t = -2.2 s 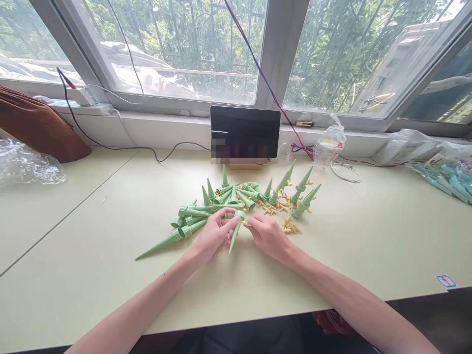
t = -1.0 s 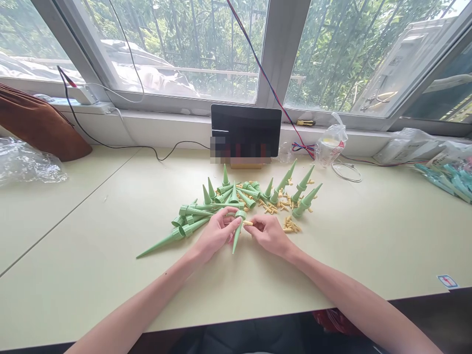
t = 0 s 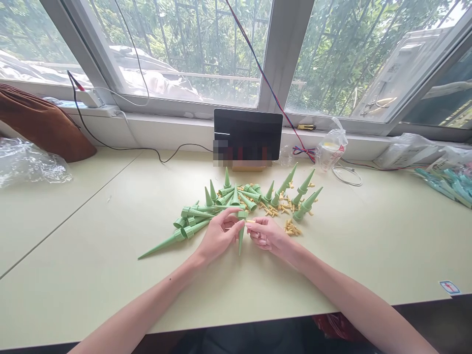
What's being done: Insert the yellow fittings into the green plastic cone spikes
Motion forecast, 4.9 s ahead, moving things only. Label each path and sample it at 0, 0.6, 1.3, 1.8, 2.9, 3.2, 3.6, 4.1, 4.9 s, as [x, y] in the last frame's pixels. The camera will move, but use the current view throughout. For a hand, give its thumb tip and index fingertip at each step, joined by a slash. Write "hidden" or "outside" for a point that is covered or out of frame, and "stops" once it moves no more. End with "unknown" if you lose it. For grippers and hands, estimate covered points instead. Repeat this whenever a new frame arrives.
yellow valve fitting: [250, 222] [249, 223] [248, 229] [247, 228] [249, 227] [249, 227] [250, 230] stops
left hand: [247, 222]/[246, 212] [246, 219]/[244, 215] [246, 222]/[240, 224] [244, 218]/[239, 225] [246, 223]/[243, 220] [247, 223]/[244, 219] [247, 226]/[241, 224] stops
right hand: [246, 226]/[251, 233] [245, 226]/[250, 235] [244, 232]/[253, 241] [248, 228]/[253, 238] [246, 232]/[249, 241] [247, 231]/[250, 239] [245, 235]/[249, 244] [243, 235]/[259, 243] [244, 237]/[258, 244]

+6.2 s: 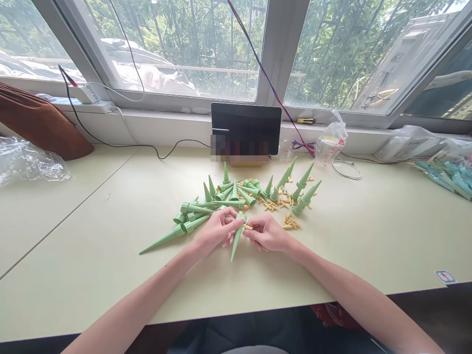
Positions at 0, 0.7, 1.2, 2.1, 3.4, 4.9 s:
left hand: [247, 222]/[239, 222] [248, 222]/[241, 220] [247, 218]/[243, 216] [247, 218]/[253, 208] [247, 218]/[252, 216] [245, 214]/[249, 210]
right hand: [242, 233]/[249, 242] [244, 232]/[249, 240] [245, 229]/[248, 237] [238, 236]/[251, 239] [244, 235]/[255, 239] [244, 230]/[247, 221]

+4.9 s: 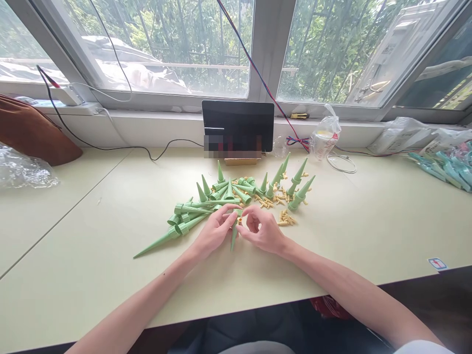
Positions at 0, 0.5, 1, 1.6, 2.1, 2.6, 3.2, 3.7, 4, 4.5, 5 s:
left hand: [240, 213]/[244, 209] [241, 215]/[239, 214] [237, 215]/[236, 214] [233, 212]/[233, 213] [232, 212]/[233, 210] [225, 209]/[232, 209] [228, 214]/[234, 215] [229, 213]/[234, 215] [231, 213]/[235, 212] stops
right hand: [240, 229]/[242, 220] [243, 218]/[242, 216] [246, 215]/[246, 216] [247, 212]/[254, 220] [251, 207]/[253, 218] [251, 212]/[242, 209] [252, 218]/[236, 212] [250, 215]/[244, 216] [248, 216]/[246, 217] [250, 213]/[246, 214] [252, 208]/[247, 210]

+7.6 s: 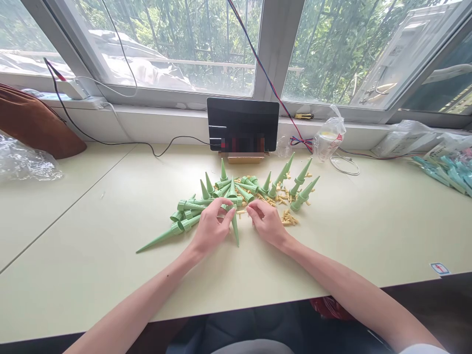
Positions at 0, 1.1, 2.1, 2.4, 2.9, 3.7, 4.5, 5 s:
small yellow screw fitting: [247, 207] [244, 212] [245, 212] [245, 212] [244, 212] [244, 215] stops
right hand: [248, 208]/[247, 213] [243, 215]/[242, 212] [243, 213]/[244, 214] [244, 213]/[244, 215] [245, 212]/[246, 219] [242, 216]/[250, 225] [242, 216]/[244, 226] [241, 220]/[256, 229]

